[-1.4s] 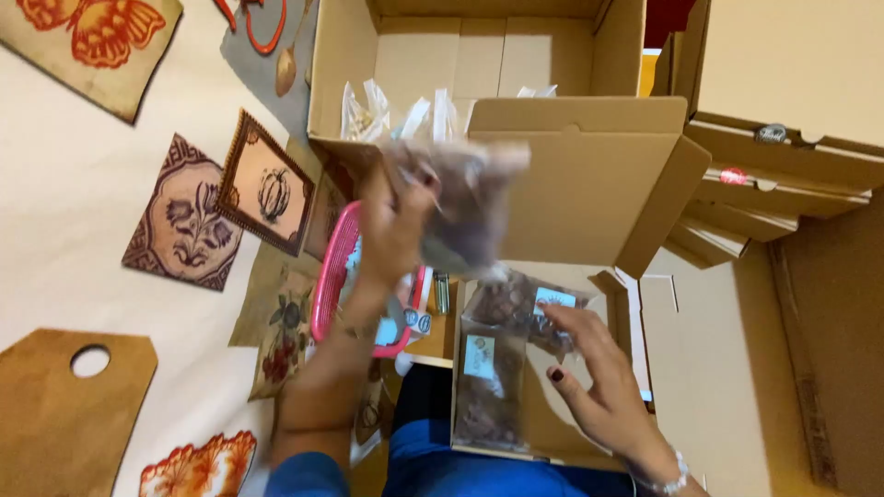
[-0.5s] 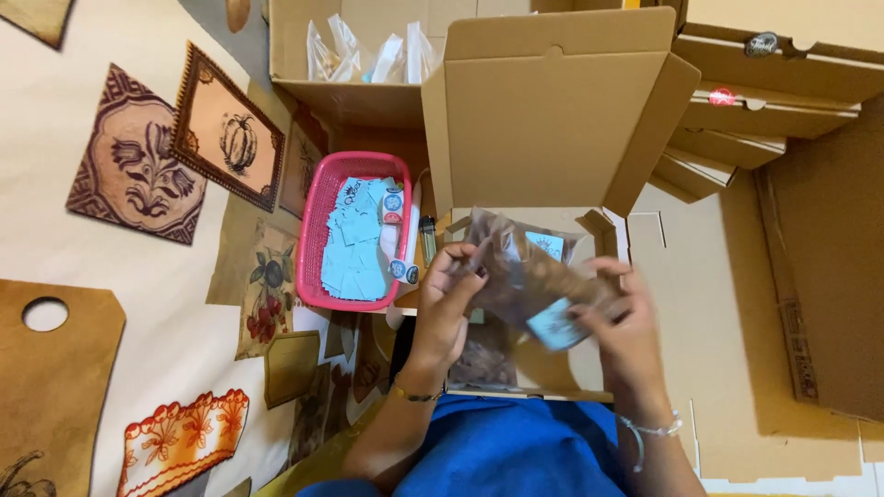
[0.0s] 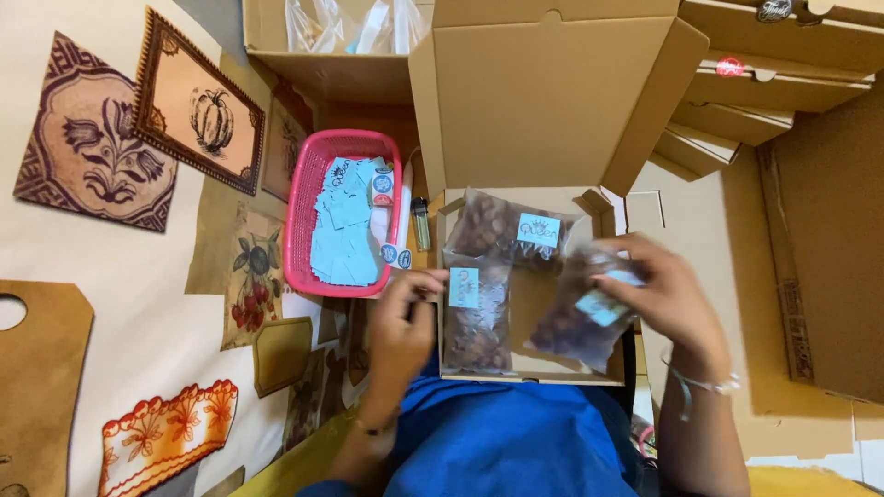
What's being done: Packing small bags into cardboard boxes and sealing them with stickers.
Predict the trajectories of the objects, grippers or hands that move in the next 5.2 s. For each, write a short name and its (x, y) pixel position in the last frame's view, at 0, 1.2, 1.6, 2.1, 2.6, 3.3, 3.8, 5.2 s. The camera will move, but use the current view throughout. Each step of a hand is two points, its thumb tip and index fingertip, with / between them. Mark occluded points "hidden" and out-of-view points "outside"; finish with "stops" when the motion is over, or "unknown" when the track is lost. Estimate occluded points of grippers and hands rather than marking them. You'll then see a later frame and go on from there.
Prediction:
clear snack bag with blue label: (586, 308) (557, 306) stops
roll and strip of round stickers: (383, 224) (378, 246) (380, 243) (381, 245) (378, 248) (383, 248) (385, 247) (392, 253)
round dark purple sticker: hidden (418, 298) (415, 301) (410, 304) (406, 307) (411, 307) (416, 317) (475, 312)
left hand: (421, 305)/(442, 295) (417, 312)/(413, 304) (403, 309)/(399, 301) (421, 315)/(407, 296) (406, 315)/(403, 318) (414, 319)/(411, 308) (415, 318)/(418, 306) (432, 323)/(419, 298)
right hand: (592, 281)/(594, 247) (408, 262)/(397, 247) (427, 260)/(416, 244) (415, 290)/(397, 261) (410, 314)/(397, 300) (422, 306)/(420, 308) (424, 307)/(423, 307) (481, 319)/(476, 309)

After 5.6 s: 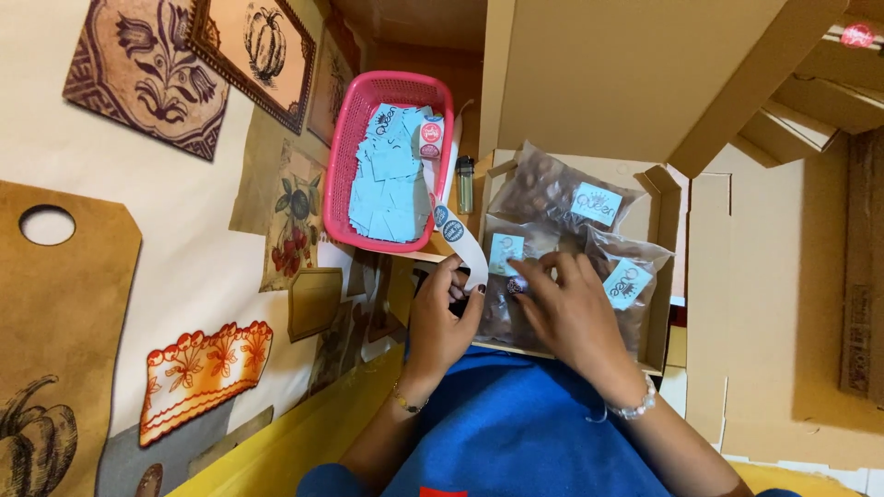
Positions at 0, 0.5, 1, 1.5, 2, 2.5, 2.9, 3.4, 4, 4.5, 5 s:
roll and strip of round stickers: (441, 211) (442, 209) (436, 214) (435, 214) (438, 208) (435, 212) (440, 211) (441, 220) (435, 230) stops
round dark gray sticker: (453, 231) (453, 231) (453, 231) (453, 231) (453, 231) (442, 252) (469, 260) (507, 304) (655, 280) (663, 279) hidden
left hand: (477, 288)/(465, 262) (477, 291)/(460, 249) (496, 298)/(469, 244) (491, 298)/(471, 237) (463, 286)/(470, 243) (452, 284)/(448, 243) (455, 283)/(452, 241) (484, 296)/(476, 239) (499, 294)/(497, 250) (506, 295)/(504, 252) (507, 294)/(504, 253)
right hand: (522, 296)/(514, 263) (508, 332)/(523, 275) (509, 332)/(517, 278) (505, 334)/(516, 282) (497, 271)/(491, 242) (458, 253)/(452, 240) (475, 262)/(478, 256) (500, 324)/(500, 327) (644, 297)/(636, 279) (651, 290)/(632, 269) (634, 299)/(632, 267)

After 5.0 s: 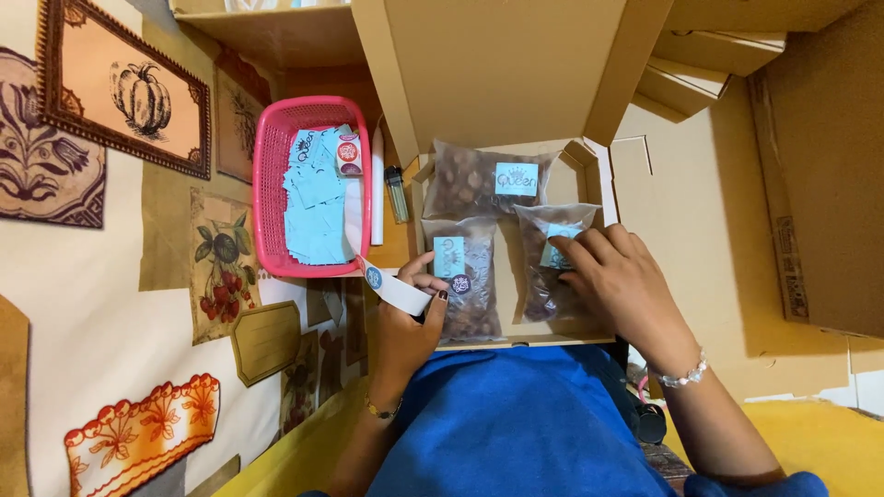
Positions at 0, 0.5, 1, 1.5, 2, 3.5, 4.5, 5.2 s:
clear snack bag with blue label: (555, 265) (525, 277) stops
roll and strip of round stickers: (359, 248) (357, 247) (357, 249) (354, 250) (341, 246) (349, 225) (353, 224) (359, 220)
round blue sticker: (373, 277) (373, 277) (373, 277) (373, 277) (373, 277) (356, 281) (425, 251) (478, 189)
left hand: (442, 296)/(434, 256) (441, 297)/(434, 258) (440, 296)/(433, 257) (437, 296)/(432, 258) (394, 286)/(418, 285) (365, 288)/(375, 279) (373, 287)/(364, 264) (387, 285)/(380, 265)
right hand: (567, 275)/(558, 245) (548, 312)/(562, 258) (543, 309)/(564, 255) (541, 308)/(574, 255) (457, 293)/(456, 251) (378, 278)/(364, 262) (444, 255)/(430, 245) (514, 215)/(489, 182)

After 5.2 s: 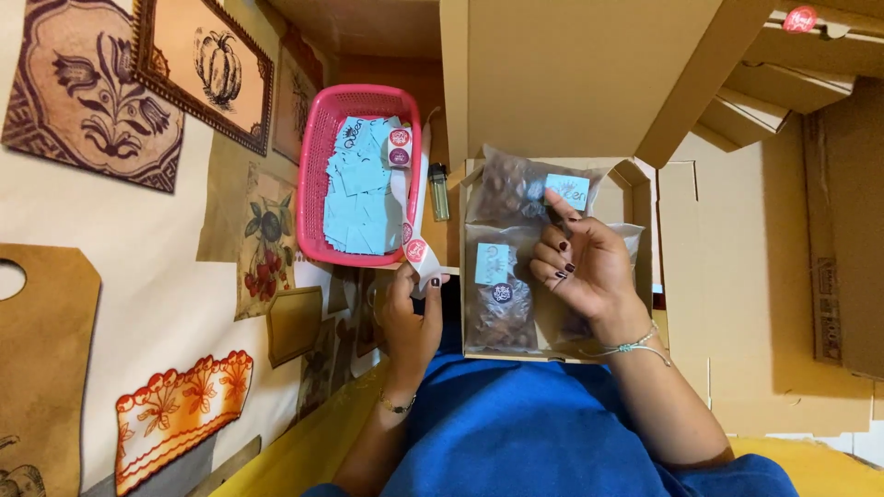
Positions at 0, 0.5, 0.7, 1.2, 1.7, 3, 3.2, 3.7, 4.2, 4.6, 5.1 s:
clear snack bag with blue label: (537, 191) (537, 191) (537, 191) (537, 191) (537, 191) (550, 190) (553, 189) (565, 195) (550, 232) (558, 231) (558, 231)
flat cardboard box with hinged lid: (555, 166) (555, 166) (555, 166) (555, 166) (555, 166) (555, 166) (555, 166) (555, 166) (546, 189) (545, 188) (551, 207)
round blue sticker: (541, 196) (535, 192) (560, 196) stops
left hand: (430, 282)/(424, 261) (434, 284)/(427, 264) (435, 285)/(428, 264) (437, 284)/(428, 265) (434, 286)/(429, 265) (430, 287)/(365, 244) (484, 251)/(490, 220) (511, 220)/(507, 189) (515, 281)/(503, 238) (477, 202)/(433, 150) (462, 185)/(454, 178)
right hand: (569, 226)/(546, 190) (581, 218)/(552, 191) (576, 220)/(549, 191) (549, 236)/(550, 193) (544, 239)/(562, 186) (539, 236)/(556, 174) (593, 225)/(621, 172) (600, 219)/(610, 184) (586, 276)/(597, 240) (642, 177)/(677, 141) (664, 177)/(651, 169)

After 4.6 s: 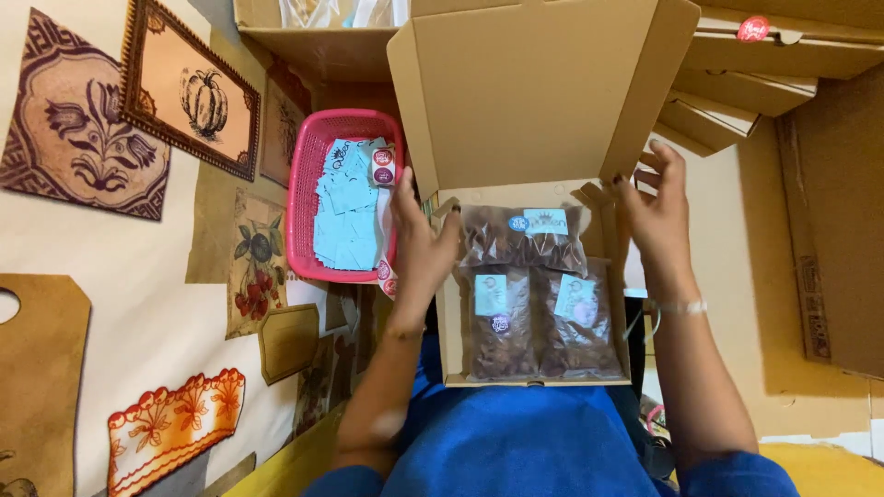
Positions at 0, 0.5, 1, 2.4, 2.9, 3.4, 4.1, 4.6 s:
flat cardboard box with hinged lid: (525, 200) (534, 218) (537, 262) (542, 342) (541, 334) (541, 317) (538, 274) (516, 258)
left hand: (454, 217)/(410, 169) (443, 201)/(437, 195) (460, 226)/(460, 230) (450, 306)/(444, 263) (430, 432)/(431, 319) (407, 335)/(423, 291) (424, 346)/(421, 260) (441, 343)/(417, 255)
right hand: (613, 186)/(644, 150) (637, 184)/(625, 178) (641, 230)/(624, 238) (593, 362)/(630, 262) (655, 428)/(639, 320) (629, 384)/(621, 309) (685, 373)/(636, 268) (586, 362)/(614, 263)

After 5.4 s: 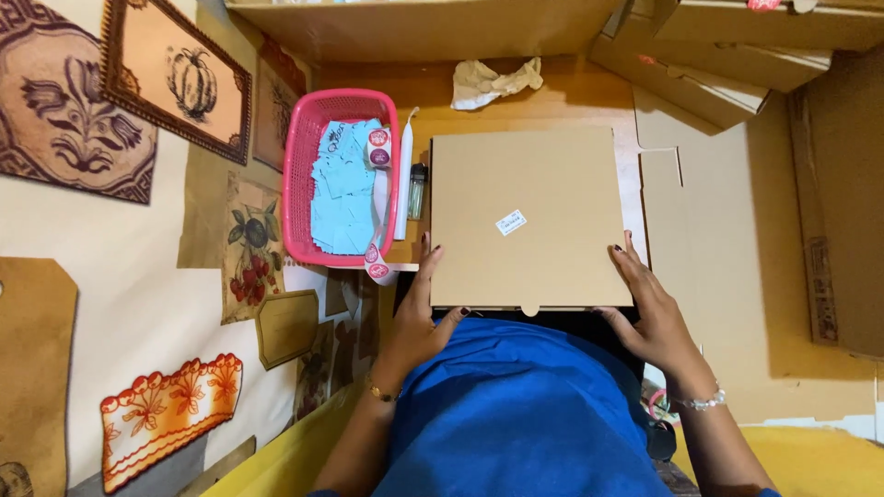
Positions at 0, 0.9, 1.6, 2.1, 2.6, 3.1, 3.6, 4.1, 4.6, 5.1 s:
flat cardboard box with hinged lid: (526, 221) (525, 220) (526, 214) (522, 203) (526, 199) stops
left hand: (469, 308)/(444, 248) (467, 309)/(459, 263) (471, 300)/(472, 272) (496, 293)/(501, 270) (495, 283)/(504, 268) (494, 282)/(503, 265) (493, 283)/(502, 266) (505, 279)/(486, 243) (511, 283)/(492, 254) (510, 286)/(497, 261)
right hand: (597, 311)/(611, 252) (594, 304)/(602, 251) (597, 302)/(601, 249) (555, 285)/(543, 260) (536, 293)/(542, 264) (522, 283)/(522, 263) (528, 282)/(522, 268) (529, 284)/(522, 266) stops

